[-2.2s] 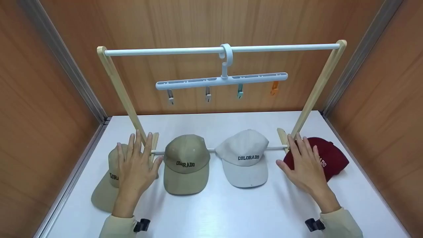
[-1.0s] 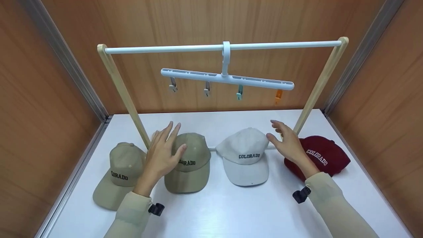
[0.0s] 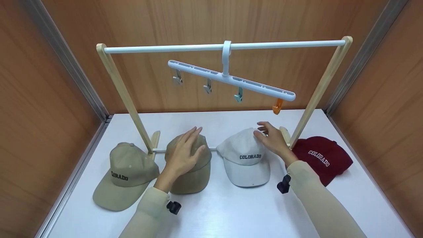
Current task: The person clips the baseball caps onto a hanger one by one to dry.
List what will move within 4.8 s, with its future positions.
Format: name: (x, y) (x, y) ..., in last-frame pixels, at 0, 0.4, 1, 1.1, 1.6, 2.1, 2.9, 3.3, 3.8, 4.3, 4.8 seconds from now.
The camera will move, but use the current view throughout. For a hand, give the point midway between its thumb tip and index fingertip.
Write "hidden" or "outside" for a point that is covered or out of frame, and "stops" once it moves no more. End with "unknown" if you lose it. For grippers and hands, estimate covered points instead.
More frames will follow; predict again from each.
white baseball cap: (245, 157) (245, 157) (244, 156) (245, 156) (245, 156) (246, 155) (246, 155) (249, 153) (256, 152) (261, 149) (267, 146)
left hand: (200, 137) (211, 139) (217, 139) (218, 139) (226, 136) (234, 133) (238, 134) (242, 133) (251, 131) (257, 128) (264, 124)
right hand: (253, 128) (252, 126) (249, 129) (249, 129) (249, 128) (246, 128) (249, 131) (253, 131) (264, 130) (271, 127) (280, 125)

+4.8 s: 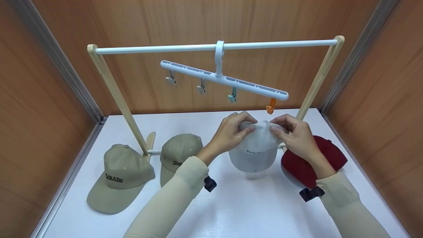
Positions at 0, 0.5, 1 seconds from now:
white baseball cap: (254, 147) (256, 146) (266, 150)
left hand: (253, 125) (257, 124) (263, 110)
right hand: (268, 126) (271, 125) (277, 125)

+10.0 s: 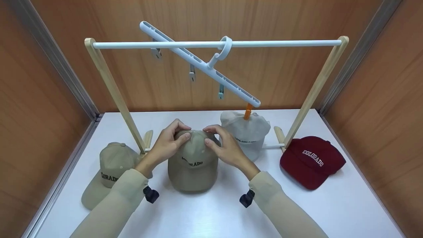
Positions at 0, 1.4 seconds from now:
khaki baseball cap: (193, 161) (199, 145)
left hand: (187, 133) (197, 115)
right hand: (201, 135) (212, 121)

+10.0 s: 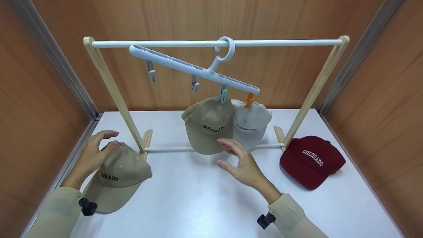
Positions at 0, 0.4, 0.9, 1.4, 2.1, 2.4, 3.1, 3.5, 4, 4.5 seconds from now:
khaki baseball cap: (118, 177) (118, 177) (118, 177) (120, 182) (128, 183) (140, 177) (161, 168) (165, 164) (169, 157) (169, 148)
left hand: (116, 139) (114, 138) (113, 142) (112, 148) (117, 149) (124, 147) (143, 140) (150, 137) (156, 130) (159, 119)
right hand: (215, 152) (201, 157) (196, 159) (193, 159) (190, 160) (185, 159) (175, 146) (172, 142) (173, 136) (176, 126)

